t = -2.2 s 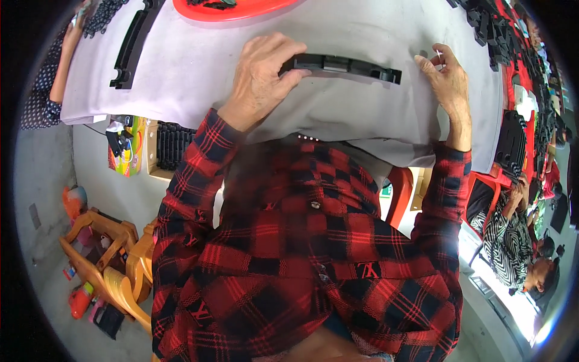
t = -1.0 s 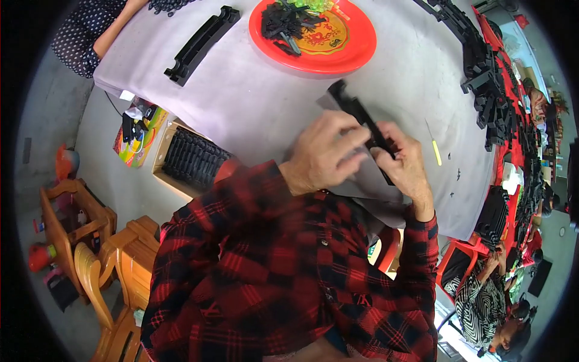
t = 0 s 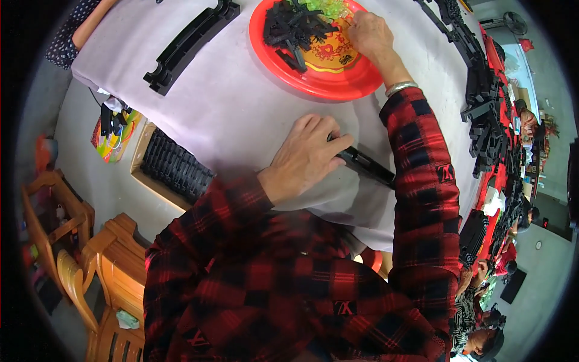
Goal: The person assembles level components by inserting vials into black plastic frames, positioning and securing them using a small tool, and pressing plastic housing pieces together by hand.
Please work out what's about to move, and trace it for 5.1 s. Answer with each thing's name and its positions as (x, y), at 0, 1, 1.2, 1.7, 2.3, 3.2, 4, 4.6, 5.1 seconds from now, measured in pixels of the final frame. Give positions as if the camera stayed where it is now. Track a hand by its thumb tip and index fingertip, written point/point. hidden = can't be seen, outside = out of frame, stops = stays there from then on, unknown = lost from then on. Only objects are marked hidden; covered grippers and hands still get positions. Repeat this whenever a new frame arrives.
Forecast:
black plastic level frame: (348, 156) (355, 163) (356, 163) (354, 163) (356, 162) (364, 170) (364, 167) (360, 165) (358, 164)
yellow-handled awl: (428, 175) (428, 175) (428, 175) (428, 175) (428, 175) hidden (433, 159) (426, 171) (381, 165)
left hand: (336, 164)/(348, 143) (336, 164)/(346, 145) (339, 167)/(352, 147) (342, 166)/(356, 148) (344, 167)/(357, 149) (342, 169)/(359, 150) (342, 165)/(357, 161) (346, 169)/(358, 151) (350, 172)/(360, 153)
right hand: (355, 24)/(357, 19) (379, 173)/(376, 163) (374, 171)/(375, 162) (375, 170)/(374, 163) (372, 166)/(373, 163) (417, 154)/(416, 151) (429, 160)/(435, 147) (429, 159)/(427, 150) (446, 146)/(416, 164)

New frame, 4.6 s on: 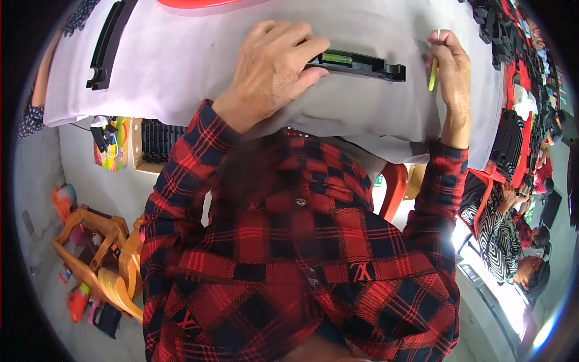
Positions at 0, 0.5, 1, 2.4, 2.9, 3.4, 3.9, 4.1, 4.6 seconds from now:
yellow-handled awl: (435, 63) (359, 51) (336, 54) (364, 58) (358, 57) (354, 64) (359, 62) (361, 61) (384, 64)
green level vial: (337, 58) (337, 59) hidden (341, 54) (339, 54) (341, 51) (340, 46) (342, 53) (342, 59)
left hand: (322, 72)/(326, 45) (328, 74)/(330, 47) (330, 73)/(331, 46) (333, 67)/(324, 49) (335, 68)/(324, 49) (335, 67)/(322, 47) (338, 65)/(331, 41) (334, 64)/(324, 43) (328, 74)/(323, 50)
right hand: (435, 48)/(428, 38) (437, 9)/(404, 38) (423, 19)/(383, 49) (442, 21)/(410, 47) (438, 12)/(412, 41) outside/(377, 29) outside/(365, 23) (420, 6)/(392, 33) (452, 23)/(428, 45)

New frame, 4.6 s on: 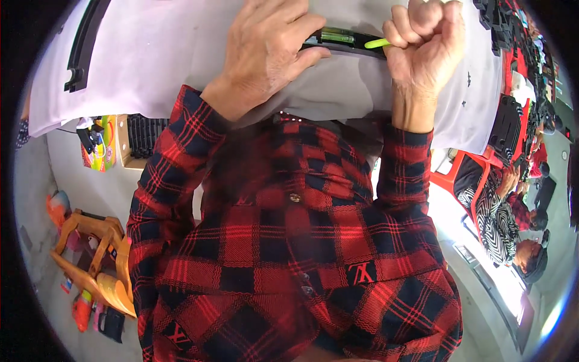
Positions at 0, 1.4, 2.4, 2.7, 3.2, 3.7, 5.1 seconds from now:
black plastic level frame: (338, 40) (340, 43) (339, 44) (332, 39) (326, 44) (315, 38) (330, 41)
yellow-handled awl: (385, 42) (428, 24) hidden hidden hidden hidden hidden
left hand: (322, 53)/(316, 28) (335, 55)/(314, 31) (322, 55)/(317, 27) (317, 49)/(315, 21) (320, 58)/(303, 15) (325, 59)/(307, 22) (303, 19)/(304, 8)
right hand: (458, 4)/(432, 24) outside/(385, 28) (444, 8)/(437, 20) (414, 9)/outside outside outside (361, 6)/outside

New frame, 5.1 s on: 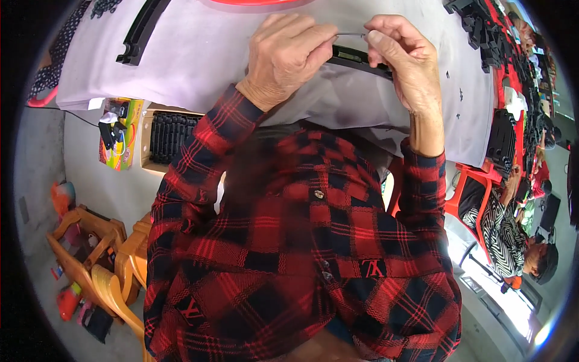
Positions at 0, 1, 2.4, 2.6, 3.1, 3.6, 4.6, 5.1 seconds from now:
small black plastic vial cover: (350, 34) (352, 58) (355, 58) (351, 58) (348, 57) (347, 57) (354, 57) (354, 59)
left hand: (330, 41)/(332, 33) (331, 67)/(338, 41) (333, 67)/(341, 56) (329, 69)/(338, 57) (326, 68)/(335, 56) (325, 68)/(334, 54) (333, 67)/(347, 58) (334, 67)/(346, 58)
right hand: (370, 33)/(366, 26) (366, 58)/(367, 58) (369, 55)/(375, 56) (367, 55)/(373, 56) (365, 57)/(369, 57) (364, 56)/(370, 57) (371, 66)/(371, 61) (359, 78)/(362, 62)

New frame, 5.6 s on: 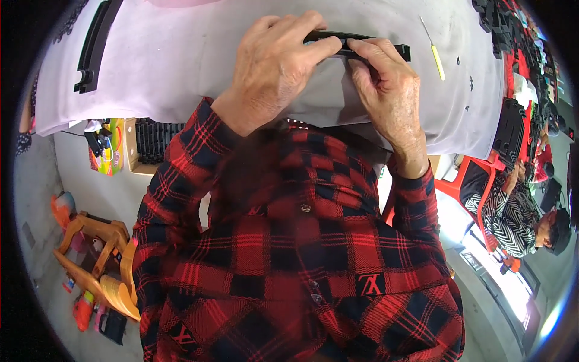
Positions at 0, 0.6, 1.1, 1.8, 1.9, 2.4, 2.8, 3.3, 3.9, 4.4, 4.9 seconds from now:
yellow-handled awl: (434, 50) (434, 50) (434, 50) (428, 37) (429, 36) (447, 59) (389, 41) (361, 44) (427, 17) (363, 40) (383, 44)
left hand: (316, 55)/(335, 41) (313, 57)/(333, 44) (310, 56)/(333, 43) (307, 60)/(332, 52) (306, 60)/(331, 51) (305, 59)/(331, 53) (309, 60)/(333, 50) (314, 64)/(335, 54) (310, 65)/(338, 52) (314, 59)/(335, 50) (303, 62)/(327, 52)
right hand: (354, 64)/(350, 46) (361, 61)/(353, 47) (356, 59)/(350, 47) (431, 46)/(431, 37) (432, 46)/(431, 37) (447, 43)/(437, 37) (477, 11)/(447, 41) (449, 14)/(412, 44) (436, 13)/(402, 48) (434, 8)/(398, 33) (458, 19)/(454, 34)

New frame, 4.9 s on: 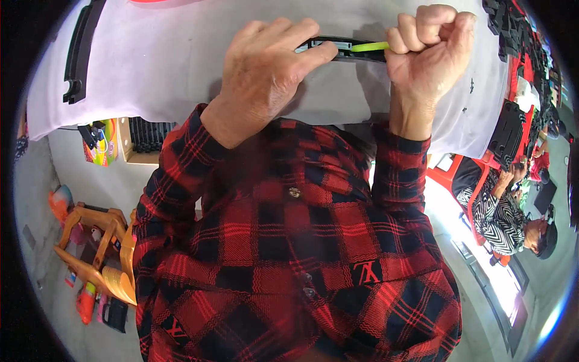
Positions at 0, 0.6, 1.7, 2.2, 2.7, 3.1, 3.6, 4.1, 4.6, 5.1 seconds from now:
yellow-handled awl: (385, 45) (366, 43) (347, 39) (351, 44) (435, 34) (424, 35) (435, 33) (426, 27) (353, 43) (369, 48)
small black plastic vial cover: (339, 46) (338, 44) (338, 46) (338, 45) (337, 43) (328, 43) (333, 39) (327, 41) (327, 44) (339, 46)
left hand: (299, 60)/(324, 50) (312, 63)/(333, 53) (303, 66)/(333, 55) (310, 56)/(334, 45) (315, 57)/(338, 48) (303, 57)/(335, 45) (326, 57)/(347, 50) (315, 61)/(334, 54) (306, 63)/(334, 52) (307, 61)/(339, 50)
right hand: (469, 26)/(463, 45) (483, 44)/(444, 42) outside/(385, 38) (451, 4)/(407, 34) (444, 6)/(400, 37) outside/(369, 32) outside/(392, 28) outside/(365, 29) (442, 3)/(394, 31) (459, 20)/(419, 41)

